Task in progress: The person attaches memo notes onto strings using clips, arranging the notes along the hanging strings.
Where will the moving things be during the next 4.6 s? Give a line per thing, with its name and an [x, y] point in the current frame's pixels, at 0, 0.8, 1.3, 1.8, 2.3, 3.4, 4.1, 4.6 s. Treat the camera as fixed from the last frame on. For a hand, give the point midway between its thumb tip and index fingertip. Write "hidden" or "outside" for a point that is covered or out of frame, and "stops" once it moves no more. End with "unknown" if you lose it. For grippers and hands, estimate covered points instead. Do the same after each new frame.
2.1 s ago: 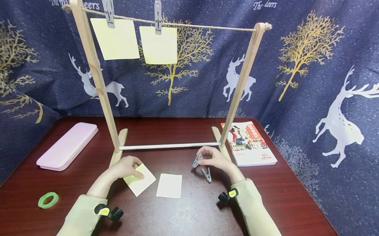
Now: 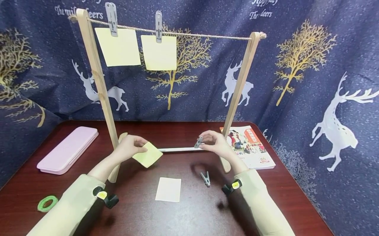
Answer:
yellow memo note: [148, 155] [171, 124] [185, 101] [190, 81] [194, 68] [191, 58] stops
gray clothespin: [199, 142] [203, 105] [206, 73] [207, 40] [200, 22] [195, 34] stops
left hand: [146, 147] [166, 116] [178, 92] [181, 72] [184, 58] [180, 49] [180, 51] [180, 54]
right hand: [199, 142] [206, 103] [209, 69] [210, 36] [205, 13] [194, 22] [192, 28] [192, 25]

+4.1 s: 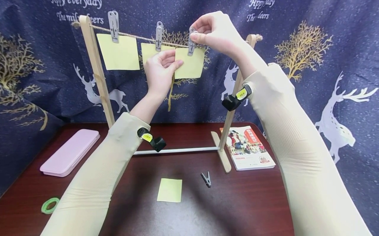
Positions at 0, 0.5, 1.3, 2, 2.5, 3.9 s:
left hand: [179, 54] [179, 57] [175, 70] [173, 97] [171, 122] [169, 178]
right hand: [191, 32] [190, 29] [192, 23] [204, 43] [201, 93] [198, 159]

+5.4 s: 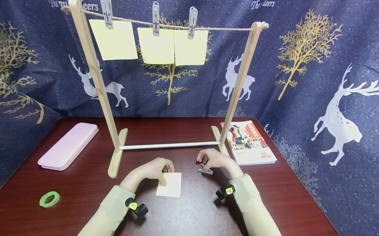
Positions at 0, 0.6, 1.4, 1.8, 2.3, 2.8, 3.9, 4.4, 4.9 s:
yellow memo note: [169, 184] [169, 184] [170, 181] [169, 181] [170, 177] [173, 168] [199, 114] [206, 95] [213, 80]
gray clothespin: [205, 170] [205, 170] [205, 170] [204, 166] [205, 161] [209, 149] [221, 96] [229, 63] [237, 28]
left hand: [167, 181] [167, 181] [169, 175] [169, 175] [170, 171] [173, 161] [194, 109] [199, 90] [205, 76]
right hand: [200, 168] [202, 172] [201, 171] [201, 168] [201, 162] [207, 151] [222, 94] [232, 59] [240, 22]

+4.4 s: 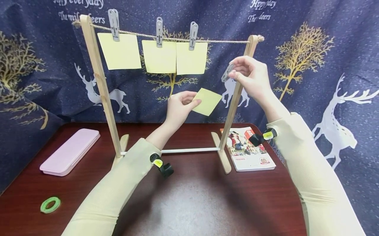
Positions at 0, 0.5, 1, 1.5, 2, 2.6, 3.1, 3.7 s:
yellow memo note: [205, 102] [212, 87] [215, 78] [216, 75] [217, 72] [220, 69] [220, 65] [220, 61]
gray clothespin: [227, 72] [233, 42] [231, 29] [229, 33] [227, 41] [227, 44] [226, 44] [225, 39]
left hand: [200, 97] [205, 83] [207, 75] [208, 72] [209, 69] [212, 66] [211, 63] [208, 64]
right hand: [230, 68] [237, 35] [235, 18] [231, 23] [227, 30] [225, 36] [225, 36] [225, 30]

